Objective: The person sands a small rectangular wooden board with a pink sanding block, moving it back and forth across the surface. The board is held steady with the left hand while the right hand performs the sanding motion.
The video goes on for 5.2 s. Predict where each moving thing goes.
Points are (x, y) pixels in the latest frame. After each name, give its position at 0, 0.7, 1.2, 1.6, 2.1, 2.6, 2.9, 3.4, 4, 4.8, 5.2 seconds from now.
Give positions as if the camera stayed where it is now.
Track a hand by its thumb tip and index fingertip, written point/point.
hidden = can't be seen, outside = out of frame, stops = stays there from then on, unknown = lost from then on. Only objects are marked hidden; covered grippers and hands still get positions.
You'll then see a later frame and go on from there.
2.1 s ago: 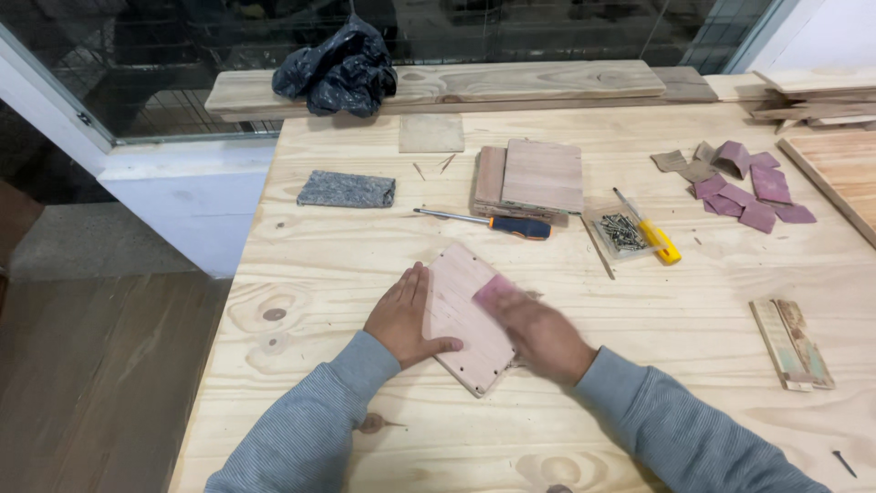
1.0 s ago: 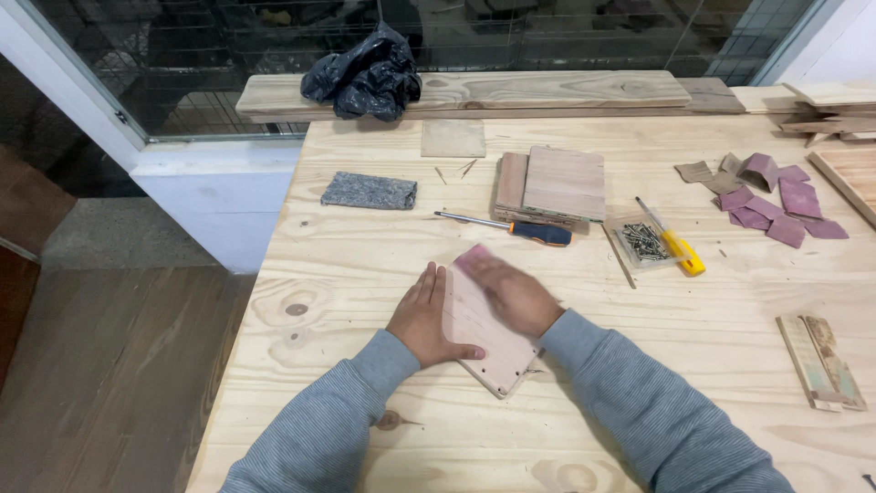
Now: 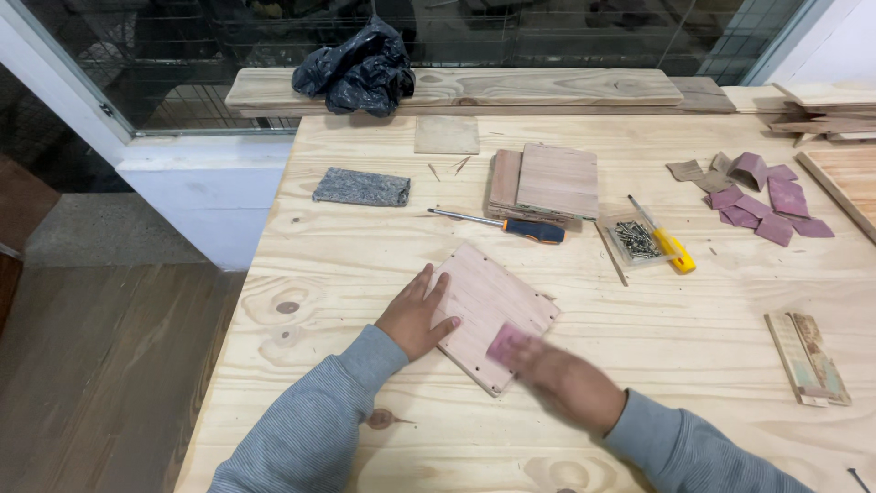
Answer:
pink sandpaper pad: (509, 345) (459, 361) (440, 342) (473, 279) (437, 331) (498, 271) (516, 284) (492, 363) (496, 374) (543, 288) (523, 309)
left hand: (458, 320)/(444, 274) (437, 300)/(437, 278) (434, 289)/(439, 280) (424, 288)/(432, 276) (422, 292)/(431, 280) (422, 295)/(448, 276) (422, 299)/(445, 278) (456, 310)/(444, 277) (453, 306)/(448, 270) (455, 300)/(448, 271) (456, 298)/(449, 268)
right hand: (520, 378)/(492, 356) (476, 391)/(447, 376) (459, 365)/(430, 356) (482, 305)/(456, 288) (464, 347)/(426, 343) (510, 299)/(483, 274) (530, 307)/(502, 286) (520, 392)/(489, 374) (523, 407)/(493, 389) (549, 318)/(524, 293) (537, 339)/(509, 316)

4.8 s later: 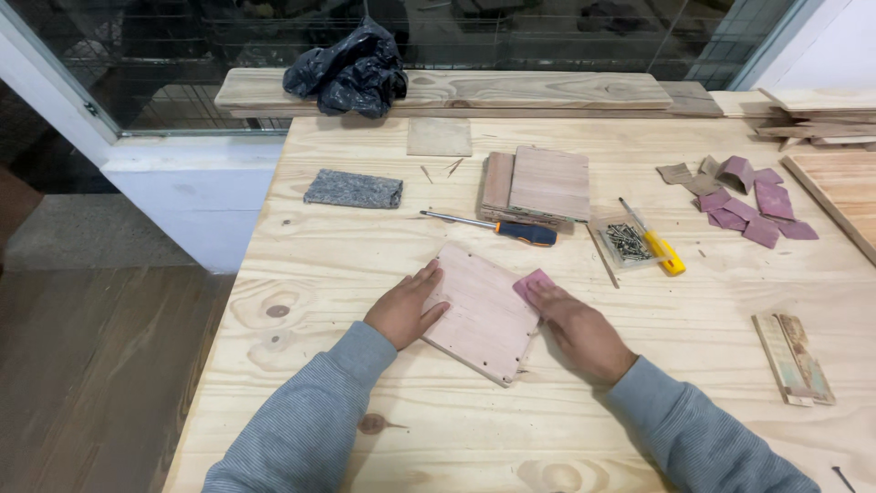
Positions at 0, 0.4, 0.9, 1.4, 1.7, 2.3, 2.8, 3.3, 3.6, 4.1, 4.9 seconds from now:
small wooden board with drilled holes: (479, 312) (482, 312) (480, 311) (482, 310) (471, 303) (458, 300) (460, 317) stops
pink sandpaper pad: (535, 289) (515, 310) (522, 290) (498, 325) (497, 334) (497, 322) (487, 339) (511, 319) (524, 313) (516, 325) (498, 358)
left hand: (448, 301)/(441, 272) (449, 299)/(441, 270) (444, 300)/(439, 267) (444, 298)/(441, 267) (441, 316)/(417, 301) (434, 324)/(425, 292) (467, 341)/(453, 289) (455, 377)/(455, 291) (460, 378)/(455, 291) stops
right hand: (541, 319)/(516, 294) (529, 340)/(501, 317) (542, 320)/(505, 290) (528, 361)/(484, 332) (515, 369)/(488, 343) (513, 356)/(492, 330) (490, 374)/(474, 340) (517, 352)/(494, 321) (521, 351)/(510, 314) (519, 357)/(498, 327) (507, 394)/(481, 367)

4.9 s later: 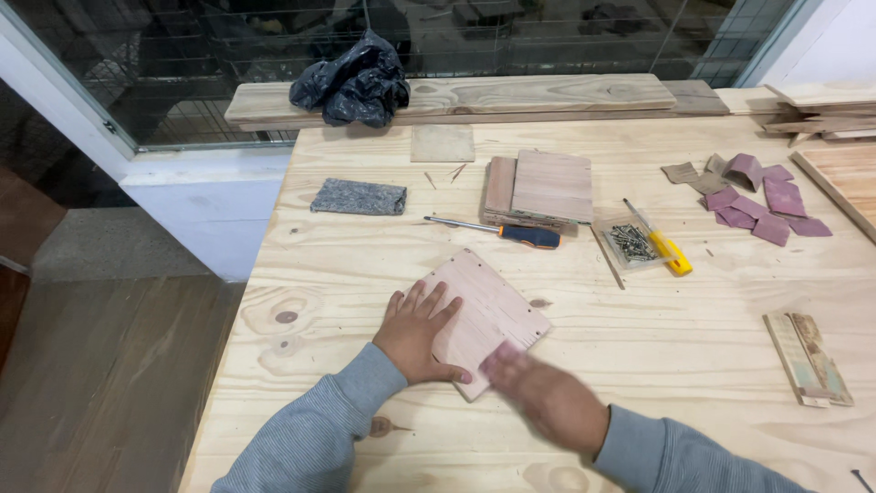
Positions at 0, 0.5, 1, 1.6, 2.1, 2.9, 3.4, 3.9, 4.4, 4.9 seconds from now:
pink sandpaper pad: (502, 362) (500, 365) (511, 356) (528, 316) (521, 306) (475, 288) (475, 313) (515, 331) (537, 320) (536, 323)
left hand: (469, 383)/(459, 298) (469, 382)/(458, 299) (470, 382)/(458, 298) (470, 383)/(459, 297) (475, 380)/(457, 301) (475, 379)/(438, 286) stops
right hand: (512, 398)/(485, 371) (509, 402)/(485, 377) (519, 390)/(493, 362) (532, 354)/(514, 318) (513, 339)/(502, 306) (470, 320)/(457, 288) (490, 349)/(459, 322) (527, 372)/(502, 335) (545, 359)/(524, 321) (546, 362)/(523, 325)

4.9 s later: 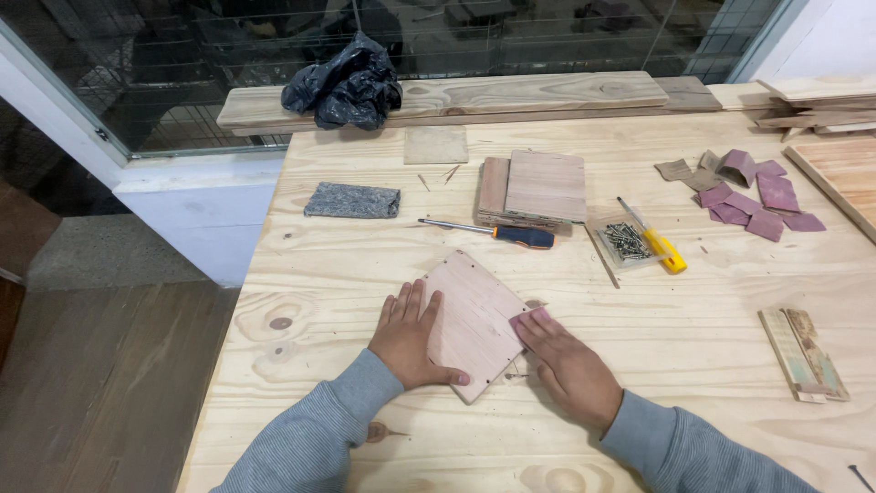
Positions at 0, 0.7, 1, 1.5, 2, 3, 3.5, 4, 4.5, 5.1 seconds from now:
pink sandpaper pad: (531, 325) (487, 368) (479, 368) (460, 378) (448, 363) (449, 267) (448, 275) (475, 305) (499, 330) (533, 320)
left hand: (467, 383)/(436, 291) (448, 344)/(440, 291) (440, 329)/(439, 292) (436, 321)/(440, 292) (435, 321)/(418, 270) (451, 347)/(415, 274) (451, 345)/(417, 278) (450, 344)/(420, 282) (453, 357)/(418, 278) (452, 356)/(417, 276)
right hand: (541, 363)/(517, 326) (505, 412)/(471, 379) (485, 402)/(460, 379) (484, 414)/(446, 395) (469, 398)/(433, 374) (451, 292)/(428, 267) (456, 300)/(429, 277) (481, 337)/(458, 313) (506, 369)/(485, 335) (528, 354)/(515, 319)

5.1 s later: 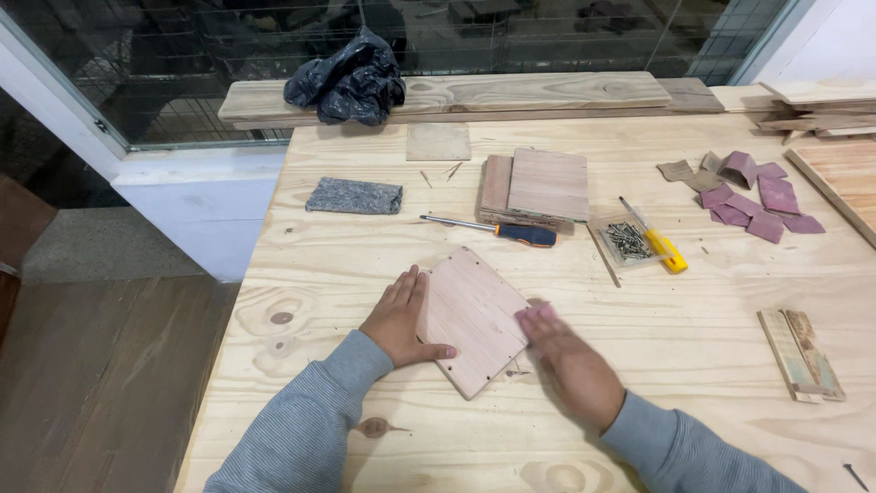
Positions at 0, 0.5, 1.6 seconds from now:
pink sandpaper pad: (537, 319) (532, 330) (487, 345)
left hand: (454, 354)/(420, 274) (455, 355)/(422, 275) (449, 333)/(436, 280)
right hand: (531, 353)/(518, 318) (529, 363)/(516, 327) (490, 388)/(470, 351)

